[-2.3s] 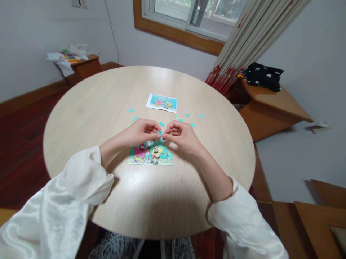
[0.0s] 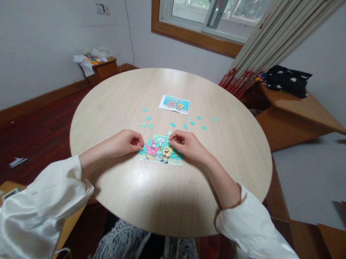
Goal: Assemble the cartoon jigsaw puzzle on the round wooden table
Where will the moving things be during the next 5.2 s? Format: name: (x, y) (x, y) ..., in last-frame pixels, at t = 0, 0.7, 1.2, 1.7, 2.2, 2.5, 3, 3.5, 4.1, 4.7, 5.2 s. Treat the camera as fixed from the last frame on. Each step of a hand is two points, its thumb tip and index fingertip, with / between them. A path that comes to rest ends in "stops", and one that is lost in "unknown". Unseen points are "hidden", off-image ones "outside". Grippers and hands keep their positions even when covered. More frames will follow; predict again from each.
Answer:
left hand: (142, 149)/(140, 150) (142, 148)/(132, 146) (134, 151)/(140, 147) (154, 184)/(156, 161) (157, 130)/(159, 134) (164, 130)/(170, 134) (165, 133)/(168, 135) (165, 133)/(169, 134) (169, 134)/(169, 134) (148, 111)/(144, 118) (150, 123)/(150, 121)
right hand: (169, 144)/(169, 144) (178, 133)/(178, 134) (211, 125)/(206, 123) (202, 130)/(200, 128) (192, 126)/(189, 123) (189, 128)/(184, 125) (189, 128)/(183, 127) (172, 136)/(170, 136) (174, 133)/(171, 134) (188, 126)/(181, 125) (204, 126)/(195, 122)

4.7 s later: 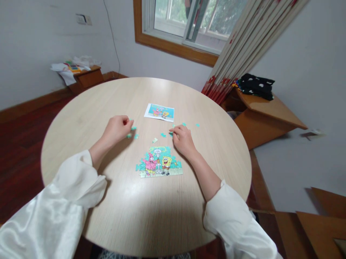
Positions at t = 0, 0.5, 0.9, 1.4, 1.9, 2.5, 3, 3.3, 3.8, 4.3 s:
left hand: (132, 121)/(128, 129) (136, 133)/(135, 131) (135, 138)/(136, 136) (135, 138)/(134, 137) (131, 124)/(128, 126) (128, 126)/(126, 126) (126, 118)/(123, 121) (122, 116)/(122, 118) (135, 130)/(133, 130) (135, 130)/(132, 130)
right hand: (174, 133)/(167, 133) (190, 133)/(181, 129) (188, 133)/(179, 130) (198, 132)/(191, 126) (207, 129)/(203, 124) (185, 134)/(187, 133) (185, 129)/(181, 125) (184, 129)/(180, 128) stops

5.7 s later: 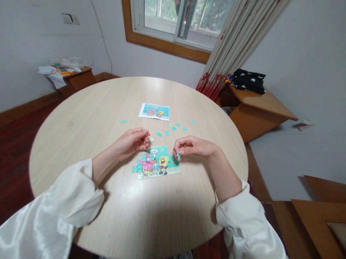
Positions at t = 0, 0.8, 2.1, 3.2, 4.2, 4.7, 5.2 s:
turquoise jigsaw piece: (178, 156) (173, 146) (170, 149) (153, 145) (146, 134) stops
left hand: (149, 133)/(148, 136) (150, 135)/(147, 139) (146, 131)/(143, 134) (153, 146)/(151, 143) (146, 135)/(151, 130) (145, 132)/(143, 129) (145, 133)/(146, 129)
right hand: (176, 155)/(177, 155) (170, 145)/(170, 146) (168, 151)/(169, 150) (155, 145)/(157, 145) (183, 127)/(179, 126) (169, 130)/(165, 133) (173, 131)/(171, 132)

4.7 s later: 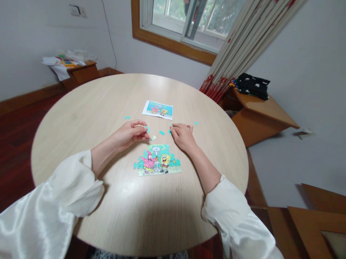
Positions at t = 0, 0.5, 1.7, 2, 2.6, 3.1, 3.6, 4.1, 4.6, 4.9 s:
turquoise jigsaw piece: (148, 129) (148, 130) hidden hidden hidden hidden hidden hidden (147, 138) (147, 140)
pale green patterned jigsaw piece: (174, 127) (175, 128) (155, 138) (156, 137) (172, 148) (173, 150) (173, 151) (173, 150) (176, 157) (176, 157)
left hand: (149, 129)/(146, 127) (149, 130)/(149, 126) (157, 138)/(152, 141) (157, 139)/(151, 141) (154, 137)/(154, 136) (154, 136)/(154, 136) (154, 137)/(154, 136) (155, 136)/(153, 138) (154, 135)/(153, 137) (152, 133)/(154, 138)
right hand: (172, 129)/(168, 132) (175, 131)/(173, 131) (157, 141)/(157, 139) (156, 141)/(156, 137) (173, 149)/(172, 148) (171, 151)/(173, 151) (171, 151)/(174, 151) (171, 151)/(174, 151) (177, 157)/(176, 158) (176, 157)/(176, 158)

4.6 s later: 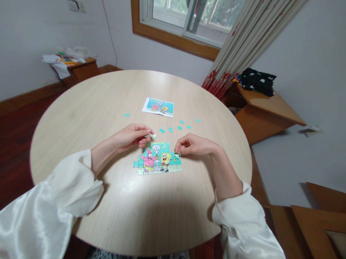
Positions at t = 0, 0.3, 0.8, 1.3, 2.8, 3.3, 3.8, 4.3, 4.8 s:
pale green patterned jigsaw piece: (177, 155) (177, 156) (177, 154) (177, 152) (177, 153) (177, 152) (177, 152) (177, 146) (178, 139)
left hand: (154, 133)/(153, 135) (152, 131)/(154, 136) (152, 139)/(156, 137) (148, 137)/(151, 135) (146, 146)/(147, 146) (144, 146)/(147, 146) (145, 145)/(147, 146) (146, 138)/(149, 137) (144, 135)/(140, 134)
right hand: (178, 156)/(177, 156) (177, 155)/(176, 156) (175, 153)/(175, 155) (174, 150)/(174, 153) (175, 150)/(173, 154) (175, 150)/(173, 154) (175, 151)/(173, 154) (175, 145)/(173, 150) (178, 136)/(179, 139)

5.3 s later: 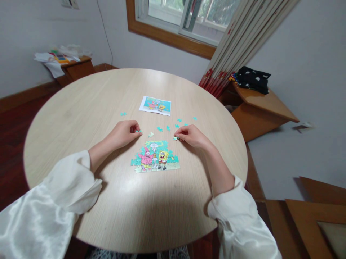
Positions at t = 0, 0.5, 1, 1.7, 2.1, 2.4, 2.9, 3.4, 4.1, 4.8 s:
left hand: (142, 133)/(138, 134) (140, 132)/(140, 133) (138, 130)/(140, 132) (139, 130)/(138, 131) (133, 123)/(135, 126) (126, 114)/(129, 115) (115, 115)/(119, 114) (131, 129)/(130, 126) stops
right hand: (174, 136)/(175, 138) (176, 136)/(174, 138) (192, 123)/(187, 123) (194, 124)/(193, 119) (185, 124)/(184, 121) (191, 124)/(186, 122) (190, 125)/(185, 124) (190, 126)/(185, 125) (188, 123)/(183, 122) (184, 124)/(179, 123)

